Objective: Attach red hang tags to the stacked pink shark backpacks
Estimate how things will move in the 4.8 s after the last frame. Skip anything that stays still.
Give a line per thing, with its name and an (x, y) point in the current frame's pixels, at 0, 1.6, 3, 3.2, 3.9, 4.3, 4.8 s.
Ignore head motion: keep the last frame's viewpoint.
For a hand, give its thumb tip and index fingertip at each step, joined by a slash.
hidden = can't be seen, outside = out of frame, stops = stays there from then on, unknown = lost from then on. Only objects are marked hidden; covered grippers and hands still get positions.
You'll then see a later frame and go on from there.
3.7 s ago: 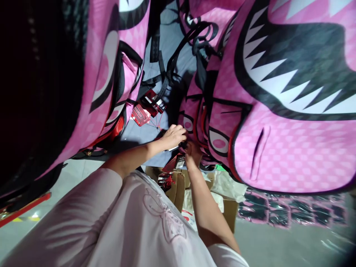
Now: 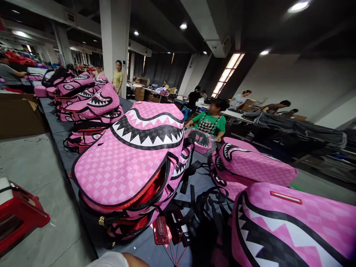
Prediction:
red hang tag set: hidden hidden (155, 230) (155, 231) outside outside outside
pink shark backpack: (295, 230) (295, 230) (295, 230) (295, 230) outside outside outside

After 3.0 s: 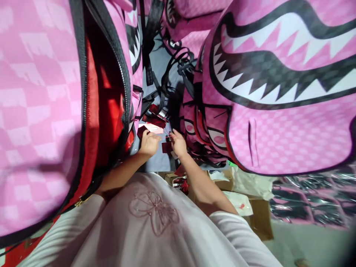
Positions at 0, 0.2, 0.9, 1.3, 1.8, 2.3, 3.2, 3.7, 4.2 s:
red hang tag set: (144, 133) (144, 134) (169, 140) (182, 138) (202, 135) (227, 130) (253, 122) (217, 143) (207, 143)
pink shark backpack: (284, 85) (284, 85) (329, 68) (308, 86) (355, 82) (332, 84) outside (342, 64) outside
left hand: (159, 138)/(159, 140) (163, 136)/(166, 136) (189, 139)/(192, 139) (219, 132)/(222, 135) (230, 127)/(232, 129) (269, 112)/(268, 112) (313, 106)/(301, 110) (254, 143)/(249, 143) (233, 142)/(231, 145)
right hand: (172, 138)/(169, 133) (181, 138)/(181, 132) (235, 149)/(232, 139) (239, 157)/(236, 154) (328, 148)/(299, 147) (256, 153)/(248, 151) (295, 153)/(300, 151) (287, 144)/(297, 144) (280, 150)/(278, 149)

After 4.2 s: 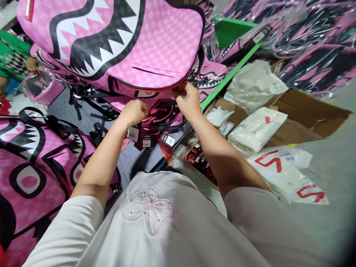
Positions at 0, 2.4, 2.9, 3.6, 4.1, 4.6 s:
red hang tag set: (132, 133) (134, 126) (135, 128) (134, 131) (136, 130) (138, 128)
pink shark backpack: (120, 41) (128, 46) stops
left hand: (145, 117)/(148, 119) (131, 107)/(132, 103) (131, 113)/(132, 112) (132, 117)/(137, 114) (133, 119)/(139, 115) (141, 125)/(142, 115)
right hand: (172, 92)/(174, 90) (151, 101)/(151, 101) (152, 101)/(151, 101) (151, 102)/(151, 105) (152, 105)/(148, 103) (153, 107)/(153, 109)

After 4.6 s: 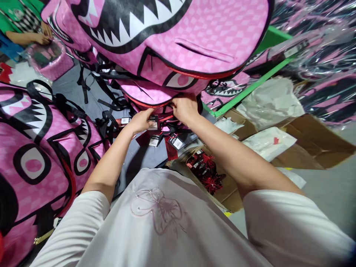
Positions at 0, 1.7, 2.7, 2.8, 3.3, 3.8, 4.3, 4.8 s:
red hang tag set: (151, 125) (159, 132) (145, 139) stops
left hand: (155, 122)/(158, 111) (162, 118)/(162, 118) (164, 119)/(164, 121) (163, 120)/(165, 121) stops
right hand: (173, 105)/(171, 107) (162, 113)/(163, 114) (163, 114)/(167, 118) (163, 114)/(168, 117) (163, 114)/(167, 117) stops

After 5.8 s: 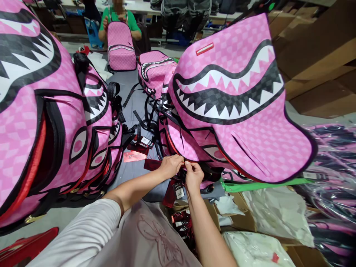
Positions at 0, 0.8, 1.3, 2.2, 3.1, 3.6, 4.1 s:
red hang tag set: (153, 165) (153, 164) (154, 165) (177, 168) stops
red hang tag set: (135, 156) (135, 156) (135, 156) (128, 160) (158, 147) (183, 191) hidden
left hand: (182, 163)/(182, 163) (182, 163)/(182, 163) (182, 163)/(182, 164) (146, 160)/(146, 162) (155, 147)/(154, 146) (211, 165)/(207, 162) unknown
right hand: (187, 161)/(186, 164) (186, 161)/(186, 164) (185, 160)/(185, 164) (153, 169)/(153, 164) (161, 163)/(160, 160) (249, 179)/(245, 170) (259, 185)/(249, 179)

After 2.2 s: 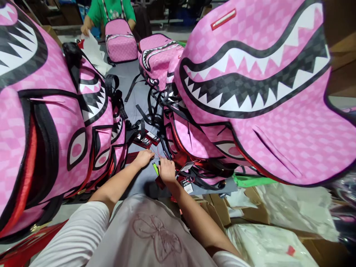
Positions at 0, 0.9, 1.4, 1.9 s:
red hang tag set: (133, 157) (163, 144) (190, 191) hidden
pink shark backpack: (259, 93) (259, 93) (253, 81) (257, 81)
left hand: (152, 156)/(152, 158) (161, 144)/(159, 143) (225, 162)/(220, 159) unknown
right hand: (159, 165)/(160, 160) (167, 160)/(167, 157) (271, 178)/(266, 167) (284, 185)/(271, 177)

